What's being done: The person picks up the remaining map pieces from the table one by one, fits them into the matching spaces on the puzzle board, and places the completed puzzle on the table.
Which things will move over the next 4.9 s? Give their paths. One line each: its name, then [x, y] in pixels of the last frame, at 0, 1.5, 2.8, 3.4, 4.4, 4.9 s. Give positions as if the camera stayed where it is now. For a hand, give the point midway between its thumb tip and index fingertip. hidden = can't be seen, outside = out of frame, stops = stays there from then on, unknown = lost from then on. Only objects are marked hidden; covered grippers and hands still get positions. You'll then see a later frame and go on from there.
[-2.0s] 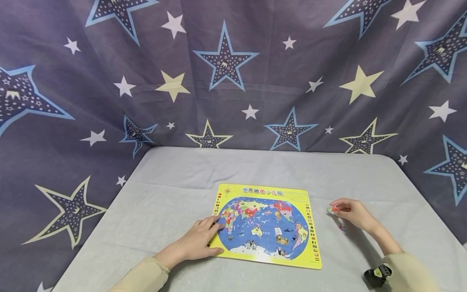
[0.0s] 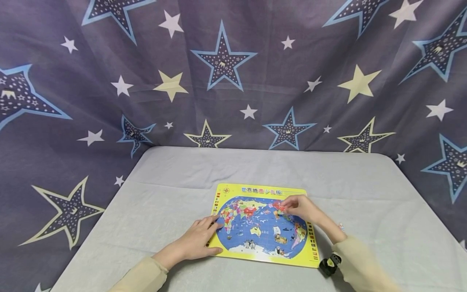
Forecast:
red and green map puzzle piece: [281, 208] [251, 212] [233, 217] [229, 219] stops
right hand: [278, 209] [248, 211] [230, 217] [226, 218] stops

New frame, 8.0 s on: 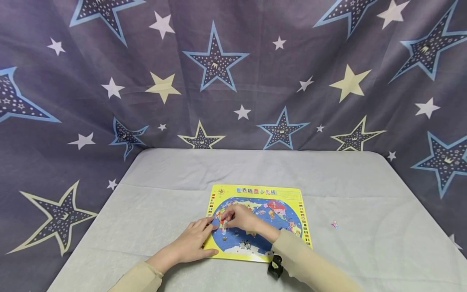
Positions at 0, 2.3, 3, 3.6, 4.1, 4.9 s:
right hand: [218, 222] [269, 214] [288, 215] [302, 216] [312, 218] [325, 222]

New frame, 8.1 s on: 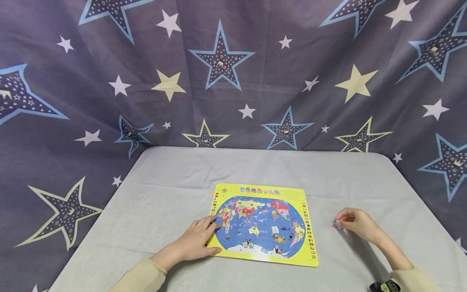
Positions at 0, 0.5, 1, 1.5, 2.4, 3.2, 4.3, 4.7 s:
small pink and blue map puzzle piece: [337, 225] [323, 222] [309, 218] [295, 216] [274, 215] [253, 220] [233, 225] [231, 225]
right hand: [331, 220] [318, 217] [304, 214] [290, 212] [269, 214] [249, 217] [229, 222] [226, 224]

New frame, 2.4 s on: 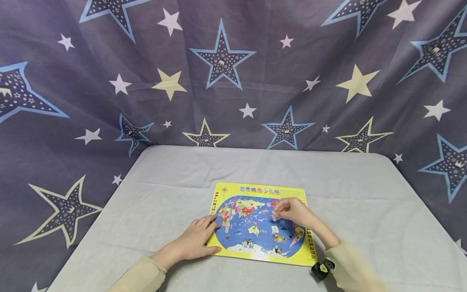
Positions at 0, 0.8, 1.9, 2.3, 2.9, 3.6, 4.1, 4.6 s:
small pink and blue map puzzle piece: [274, 215] [253, 219] [233, 224] [231, 224] [228, 225] stops
right hand: [269, 214] [249, 217] [229, 222] [226, 223] [224, 224] [222, 226] stops

